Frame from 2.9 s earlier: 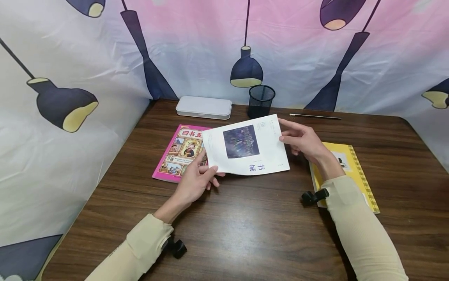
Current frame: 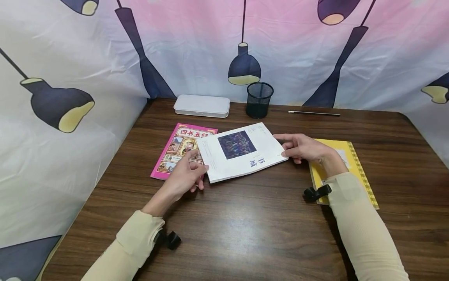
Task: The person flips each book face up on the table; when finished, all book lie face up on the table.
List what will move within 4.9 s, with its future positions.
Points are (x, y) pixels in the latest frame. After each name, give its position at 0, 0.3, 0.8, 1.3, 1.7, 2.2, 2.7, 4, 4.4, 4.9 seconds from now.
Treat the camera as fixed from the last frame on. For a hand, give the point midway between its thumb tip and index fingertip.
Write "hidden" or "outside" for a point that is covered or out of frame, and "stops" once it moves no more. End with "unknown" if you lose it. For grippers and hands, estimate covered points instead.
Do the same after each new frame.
white book with dark cover picture: (242, 150) (241, 152) (240, 153) (240, 153) (241, 155) (241, 159) (242, 158) (246, 163) stops
left hand: (198, 158) (197, 160) (202, 162) (202, 163) (199, 159) (195, 161) (199, 166) (204, 187) (206, 189) (209, 192)
right hand: (272, 145) (272, 145) (272, 147) (272, 146) (273, 146) (275, 146) (277, 140) (274, 136) stops

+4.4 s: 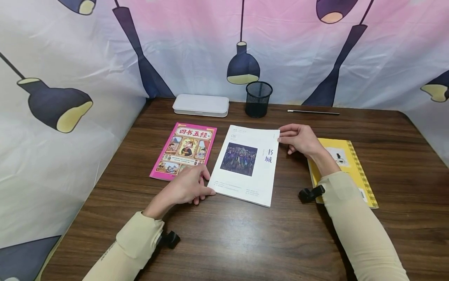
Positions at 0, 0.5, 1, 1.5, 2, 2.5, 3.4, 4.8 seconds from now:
left hand: (205, 189) (208, 192) (211, 192) (211, 192) (211, 193) (211, 193) (244, 190) (322, 197)
right hand: (273, 135) (271, 135) (272, 135) (272, 136) (272, 136) (275, 132) (337, 122) (347, 141)

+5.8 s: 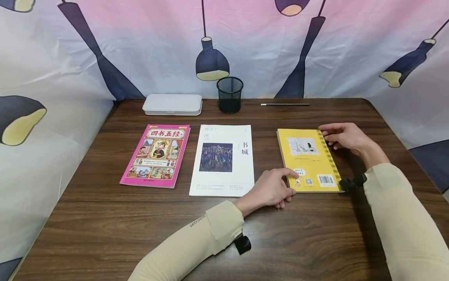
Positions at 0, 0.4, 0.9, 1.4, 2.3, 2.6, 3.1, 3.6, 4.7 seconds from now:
yellow book: (309, 158) (309, 159) (310, 159) (312, 159) (310, 159) (311, 161) (315, 161) (317, 161) (318, 157)
right hand: (318, 131) (316, 133) (321, 133) (324, 131) (324, 131) (326, 135) (332, 137) (335, 137) (337, 132)

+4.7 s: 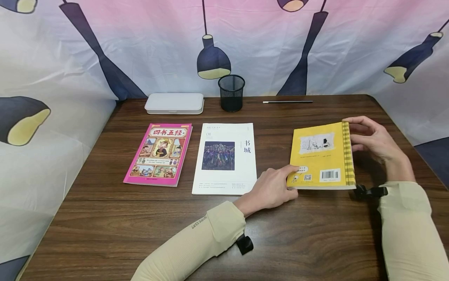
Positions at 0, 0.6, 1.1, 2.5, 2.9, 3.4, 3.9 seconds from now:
yellow book: (321, 155) (325, 148) (327, 142) (319, 139) (314, 140) (313, 140) (310, 140)
left hand: (292, 179) (293, 174) (293, 170) (288, 168) (285, 165) (282, 164) (278, 164)
right hand: (340, 129) (347, 121) (348, 116) (340, 118) (338, 121) (336, 126) (332, 127)

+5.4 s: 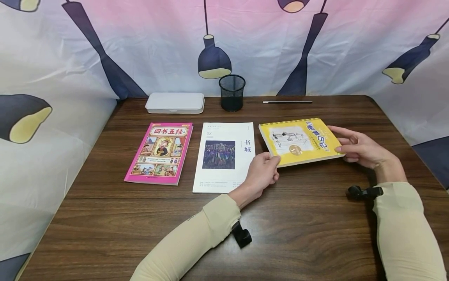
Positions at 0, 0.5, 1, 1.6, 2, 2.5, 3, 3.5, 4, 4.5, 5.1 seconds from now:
yellow book: (300, 141) (299, 141) (298, 141) (296, 141) (296, 142) (294, 142) (293, 143) (292, 143) (293, 144) stops
left hand: (273, 161) (272, 161) (273, 162) (276, 164) (278, 165) (283, 169) (284, 172) (288, 175) (291, 178) (291, 183) (288, 187)

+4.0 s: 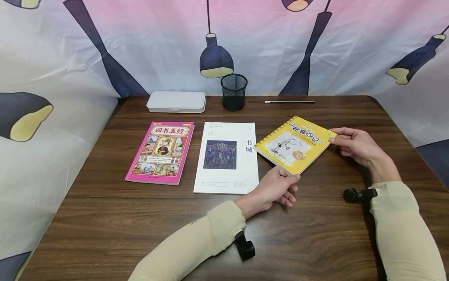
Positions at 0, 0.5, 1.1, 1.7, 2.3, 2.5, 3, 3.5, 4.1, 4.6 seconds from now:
yellow book: (295, 144) (295, 146) (295, 147) (294, 149) (294, 149) (294, 149) (295, 152) (296, 153) (298, 154) (298, 156)
left hand: (293, 179) (293, 184) (290, 188) (271, 163) (253, 152) (253, 154) (254, 161) (254, 161) (258, 168) (263, 176)

